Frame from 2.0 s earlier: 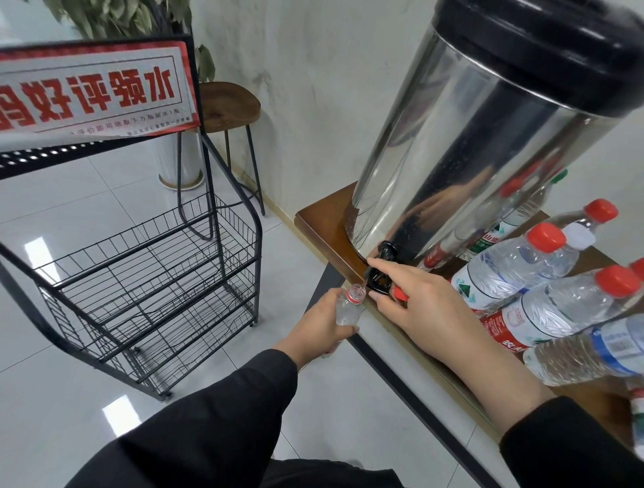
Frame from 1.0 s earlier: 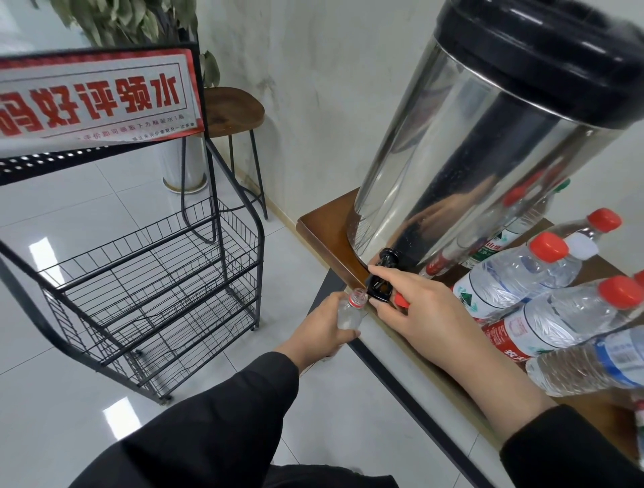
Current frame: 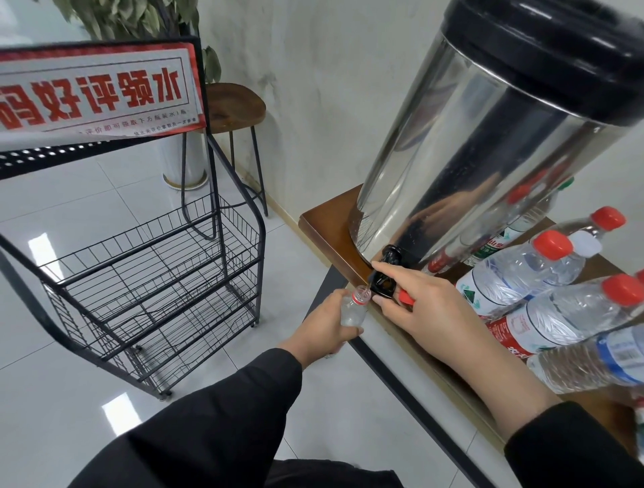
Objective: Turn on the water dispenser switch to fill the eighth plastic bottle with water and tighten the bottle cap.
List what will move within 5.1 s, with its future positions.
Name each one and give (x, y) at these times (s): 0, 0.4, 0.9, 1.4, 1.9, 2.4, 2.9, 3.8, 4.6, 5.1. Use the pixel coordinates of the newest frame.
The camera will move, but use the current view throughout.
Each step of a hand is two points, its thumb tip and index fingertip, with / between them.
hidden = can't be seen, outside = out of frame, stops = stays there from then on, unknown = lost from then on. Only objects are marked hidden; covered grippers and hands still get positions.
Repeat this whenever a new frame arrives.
clear plastic bottle with red and white label: (353, 312) (351, 313) (353, 313) (354, 313) (354, 313) (353, 313) (354, 311) (353, 312) (419, 394) outside
red bottle cap: (406, 298) (405, 297) (406, 298) (406, 298) (406, 298) (404, 298) (404, 300) hidden (516, 395) outside
black dispenser tap lever: (383, 284) (382, 284) (383, 284) (383, 284) (383, 285) (382, 284) (383, 284) (397, 258) stops
left hand: (363, 329)/(352, 294) (360, 329)/(348, 295) (364, 330)/(351, 294) (364, 329)/(354, 293) (365, 329)/(354, 294) (364, 329)/(354, 295) (366, 326)/(357, 294) (366, 329)/(356, 295) (463, 425)/(444, 357) outside
right hand: (376, 300)/(374, 257) (376, 299)/(375, 257) (376, 300)/(374, 256) (376, 299)/(374, 257) (376, 300)/(375, 256) (378, 298)/(375, 256) (377, 297)/(372, 256) (435, 260)/(415, 258) (477, 404)/(463, 361) outside

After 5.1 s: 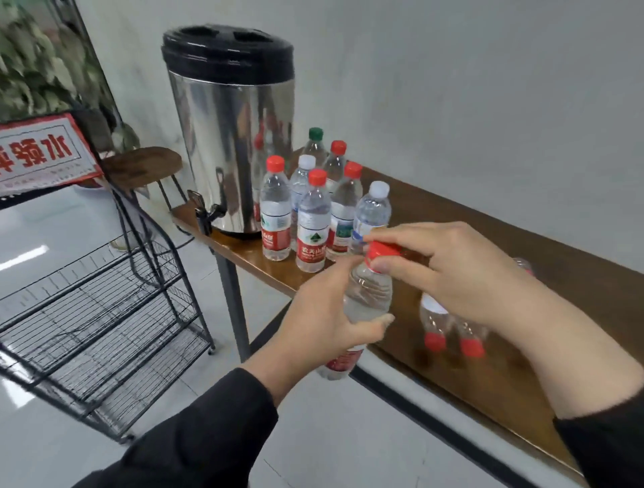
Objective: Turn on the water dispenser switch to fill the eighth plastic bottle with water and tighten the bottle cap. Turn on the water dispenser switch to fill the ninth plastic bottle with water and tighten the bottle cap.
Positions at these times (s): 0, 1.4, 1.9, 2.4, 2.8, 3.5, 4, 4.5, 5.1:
clear plastic bottle with red and white label: (360, 310) (419, 290) (428, 256) (415, 214) (399, 215) (399, 205) stops
red bottle cap: (382, 254) (472, 218) (464, 194) (441, 162) (414, 166) (416, 170) stops
clear plastic bottle with red and white label: (437, 314) (437, 314) (437, 314) (437, 314) (437, 314) (440, 299) (432, 294) (418, 264) (255, 299)
red bottle cap: (435, 342) (435, 342) (435, 342) (435, 342) (435, 342) (435, 342) (424, 322) (429, 224) (221, 225)
left hand: (392, 318)/(378, 262) (467, 285)/(435, 234) (468, 257)/(430, 210) (383, 237)/(381, 239) (386, 243)/(384, 248) (432, 293)/(417, 286) (440, 316)/(423, 300) (446, 230)/(431, 210) (238, 231)/(231, 227)
right hand: (371, 264)/(356, 246) (433, 225)/(464, 228) (433, 203)/(458, 207) (418, 170)/(434, 171) (398, 176)/(409, 173) (471, 299)/(437, 282) (452, 307)/(423, 279) (431, 292)/(419, 232) (226, 301)/(240, 239)

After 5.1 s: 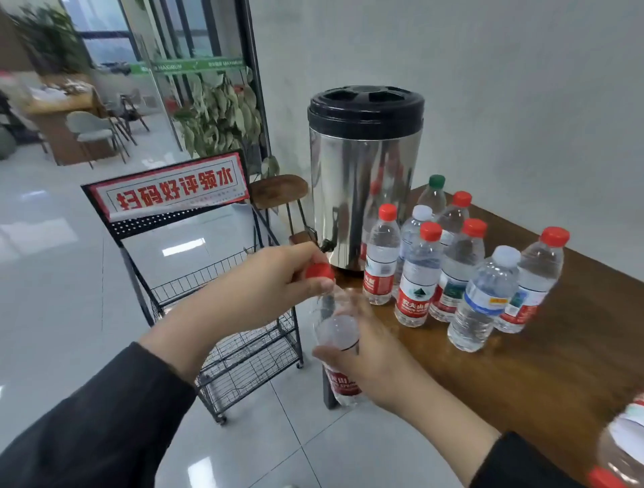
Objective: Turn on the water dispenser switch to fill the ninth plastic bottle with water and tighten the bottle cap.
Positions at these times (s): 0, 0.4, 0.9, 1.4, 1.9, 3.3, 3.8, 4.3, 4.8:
clear plastic bottle with red and white label: (338, 342) (290, 301) (296, 311) (317, 317) (313, 307) stops
red bottle cap: (319, 273) (271, 245) (281, 242) (306, 227) (305, 230) (293, 230) (297, 236) (291, 245) (278, 256)
black dispenser tap lever: (309, 238) (309, 238) (309, 238) (313, 238) (317, 237) (311, 234) (308, 242) (303, 244) (297, 249)
left hand: (333, 281)/(327, 275) (279, 252)/(277, 247) (294, 241)/(279, 249) (310, 226)/(317, 230) (309, 228)/(314, 235) (318, 213)/(293, 235) (314, 235)/(300, 239) (306, 237)/(298, 244) (294, 235)/(289, 254)
right hand: (310, 343)/(335, 283) (259, 292)/(289, 265) (270, 300)/(298, 280) (297, 309)/(326, 291) (294, 300)/(322, 281) stops

